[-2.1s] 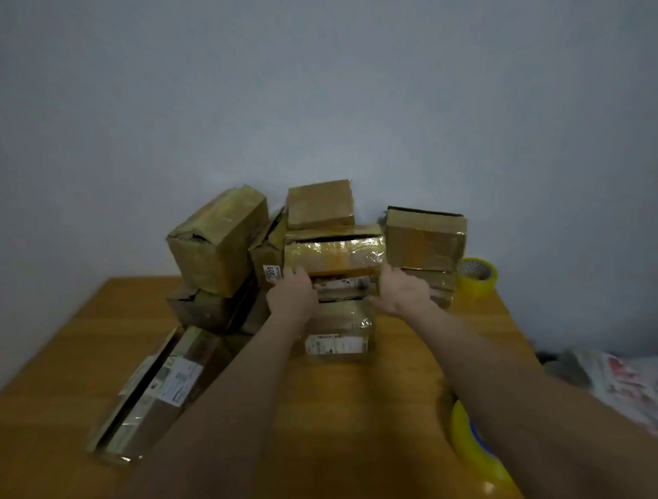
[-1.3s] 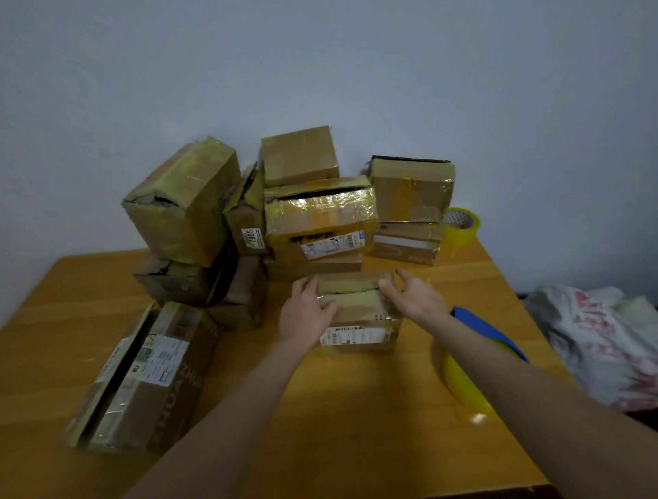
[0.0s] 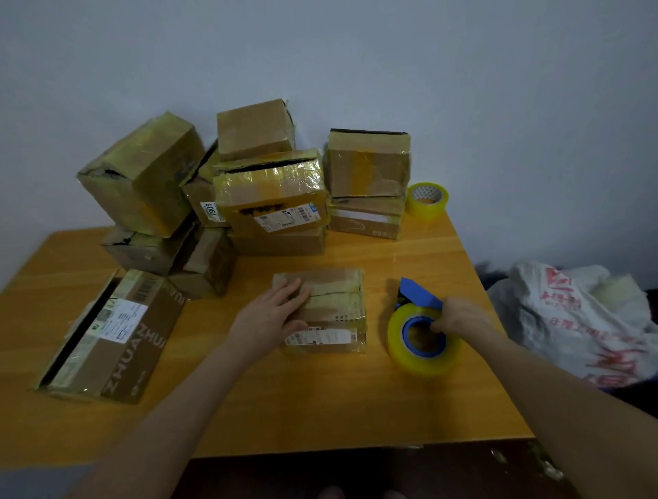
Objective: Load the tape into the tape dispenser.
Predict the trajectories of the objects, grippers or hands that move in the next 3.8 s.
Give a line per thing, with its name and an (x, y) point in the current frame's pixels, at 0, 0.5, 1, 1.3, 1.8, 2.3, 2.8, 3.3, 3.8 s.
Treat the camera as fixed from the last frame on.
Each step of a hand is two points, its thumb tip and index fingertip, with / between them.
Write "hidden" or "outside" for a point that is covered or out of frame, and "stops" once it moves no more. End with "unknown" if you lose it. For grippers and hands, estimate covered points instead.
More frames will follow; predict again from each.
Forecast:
small cardboard box with white label: (322, 310) (318, 311) (314, 311) (311, 311) (309, 317) (306, 325) stops
blue tape dispenser: (419, 295) (406, 292) (400, 296) (403, 229) (318, 244) (324, 248) (320, 250) (303, 253) (303, 256)
large yellow tape roll: (423, 339) (420, 335) (409, 339) (421, 271) (341, 282) (346, 286) (344, 286) (341, 284) (338, 285)
left hand: (308, 319)/(308, 280) (307, 322)/(309, 284) (308, 320)/(309, 282) (309, 323)/(308, 283) (308, 323)/(303, 286) (291, 255)/(305, 272) (286, 265)/(292, 267) (263, 270)/(269, 272) (253, 271)/(260, 273)
right hand: (431, 326)/(447, 322) (411, 315)/(426, 299) (395, 316)/(411, 307) (409, 263)/(411, 230) (336, 280)/(325, 238) (347, 281)/(335, 241) (345, 281)/(332, 242) (324, 272)/(307, 238) (325, 275)/(303, 240)

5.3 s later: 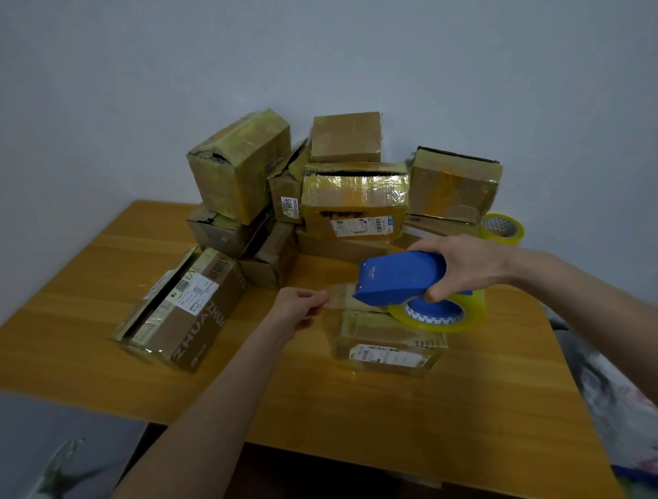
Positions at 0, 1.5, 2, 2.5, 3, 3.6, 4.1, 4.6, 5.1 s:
blue tape dispenser: (401, 277) (399, 278) (401, 275) (406, 273) (407, 265) (417, 237) (428, 226) (436, 221) (433, 234)
large yellow tape roll: (435, 309) (432, 311) (435, 309) (437, 307) (439, 303) (448, 293) (457, 288) (460, 286) (450, 291)
left hand: (329, 295)/(327, 299) (324, 304)/(339, 300) (339, 294)/(337, 293) (324, 286)/(336, 279) (356, 300)/(360, 278) (348, 241)/(355, 244) (347, 232)/(358, 228) (336, 236)/(344, 230) (329, 247)/(335, 236)
right hand: (420, 296)/(400, 261) (420, 299)/(396, 268) (422, 295)/(396, 265) (428, 294)/(403, 262) (429, 290)/(406, 259) (449, 260)/(432, 251) (463, 241)/(452, 262) (493, 252)/(455, 262) (473, 266)/(435, 233)

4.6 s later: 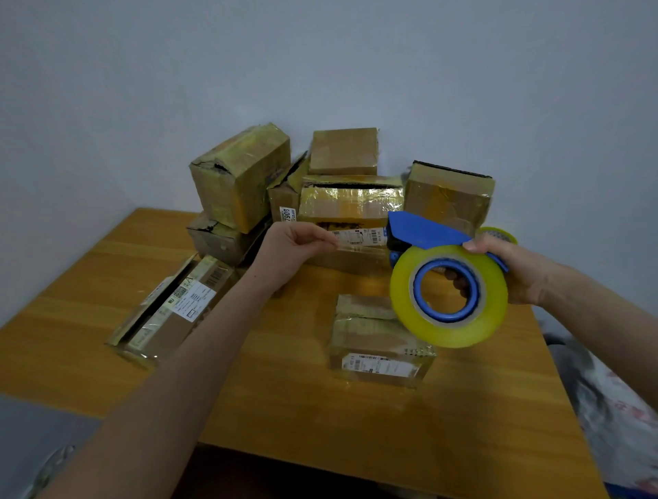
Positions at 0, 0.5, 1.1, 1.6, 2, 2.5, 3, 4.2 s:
blue tape dispenser: (426, 233) (423, 245) (427, 241) (419, 248) (417, 252) (417, 259) (419, 244) (422, 230)
large yellow tape roll: (448, 295) (440, 300) (446, 301) (443, 307) (439, 307) (443, 310) (438, 301) (429, 287)
left hand: (330, 245)/(337, 239) (323, 255)/(329, 245) (331, 247)/(337, 235) (328, 250)/(333, 248) (318, 253)/(330, 249) (319, 274)/(324, 262) (313, 247)/(313, 232) (408, 288)/(404, 289)
right hand: (478, 263)/(445, 272) (461, 276)/(426, 243) (465, 267)/(430, 253) (450, 263)/(436, 270) (452, 274)/(429, 259) (442, 281)/(421, 254) (448, 268)/(428, 249) (446, 257)/(432, 246)

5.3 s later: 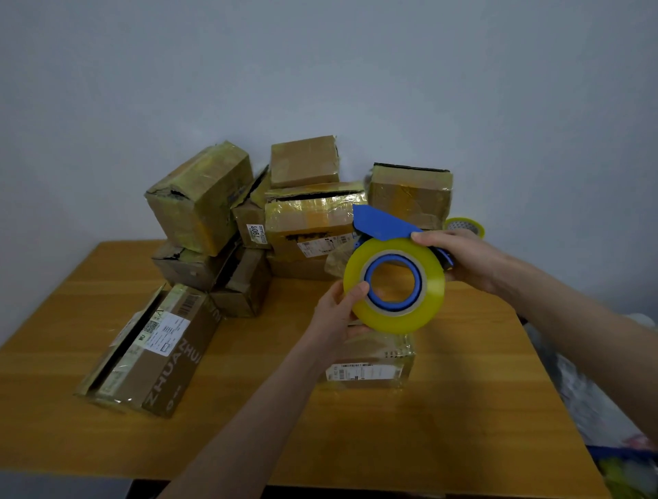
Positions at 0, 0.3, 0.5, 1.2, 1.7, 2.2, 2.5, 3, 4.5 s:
blue tape dispenser: (388, 224) (387, 225) (389, 231) (391, 220) (392, 237) (381, 224) (391, 228) (384, 248) (369, 208)
large yellow tape roll: (394, 285) (392, 291) (390, 306) (394, 290) (374, 318) (382, 300) (392, 297) (394, 313) (394, 291)
left hand: (370, 283)/(369, 277) (368, 290)/(367, 281) (366, 302)/(367, 295) (370, 287)/(369, 274) (355, 305)/(354, 280) (359, 292)/(359, 279) (364, 289)/(366, 290) (387, 246)/(386, 226) (363, 205)/(362, 194)
right hand: (409, 239)/(401, 247) (416, 227)/(409, 235) (415, 224)/(411, 232) (415, 213)/(410, 212) (413, 217)/(412, 226) (422, 202)/(423, 211) (392, 273)/(389, 264) (383, 287)/(376, 264) (392, 281)/(383, 255)

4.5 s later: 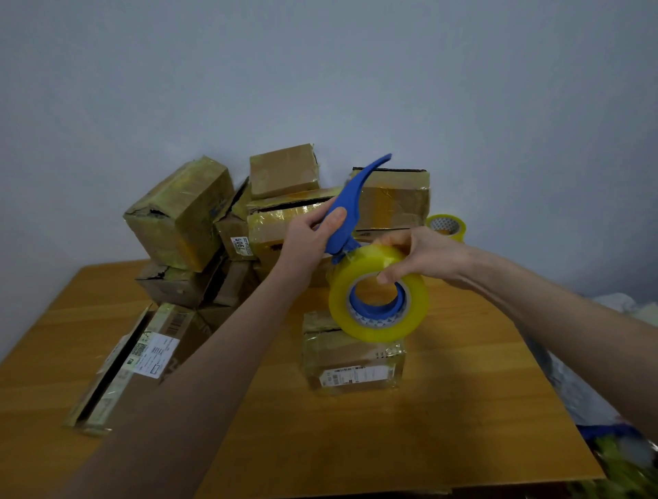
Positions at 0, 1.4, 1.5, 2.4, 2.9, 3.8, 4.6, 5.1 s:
blue tape dispenser: (347, 213) (346, 215) (341, 211) (370, 203) (376, 207) (375, 201) (362, 197) (383, 204)
large yellow tape roll: (377, 293) (357, 299) (355, 294) (391, 280) (379, 291) (392, 293) (385, 285) (388, 292)
left hand: (341, 211)/(340, 200) (344, 207)/(346, 208) (340, 203)/(337, 202) (364, 197)/(366, 190) (375, 201)/(370, 192) (371, 194)/(372, 206) (355, 188)/(366, 205) (377, 196)/(376, 189)
right hand: (375, 283)/(364, 259) (347, 256)/(345, 244) (351, 253)/(368, 215) (399, 272)/(397, 232) (357, 252)/(373, 243) (371, 252)/(370, 246) (393, 264)/(381, 229) (378, 268)/(374, 234)

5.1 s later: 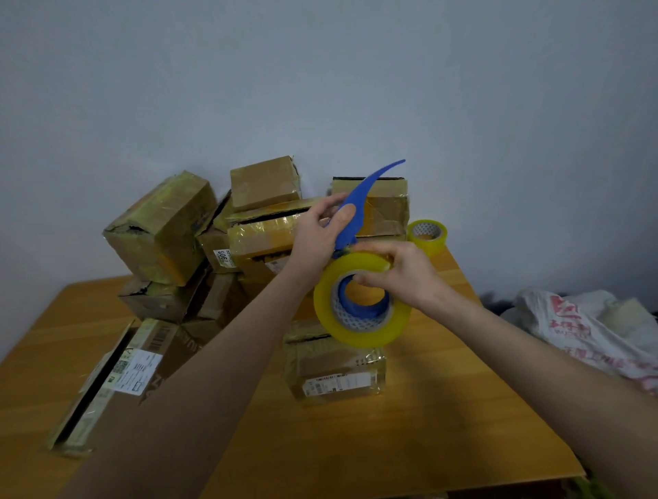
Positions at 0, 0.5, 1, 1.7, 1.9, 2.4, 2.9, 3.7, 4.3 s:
blue tape dispenser: (355, 213) (310, 211) (295, 218) (350, 243) (367, 242) (418, 243) (463, 205) (471, 198) (484, 199)
large yellow tape roll: (362, 299) (371, 307) (426, 299) (422, 339) stops
left hand: (348, 206)/(348, 198) (307, 194)/(300, 192) (277, 197)/(281, 205) (343, 223)/(342, 227) (371, 224)/(364, 216) (434, 243)/(424, 208) (435, 229)/(433, 227) (430, 212)/(437, 214) (426, 232)/(426, 227)
right hand: (352, 276)/(348, 243) (360, 301)/(347, 261) (432, 283)/(437, 274) (424, 317)/(440, 317) (433, 233)/(457, 225) (424, 246)/(432, 240) (470, 206)/(466, 221) (474, 200)/(470, 210) (484, 203)/(484, 208)

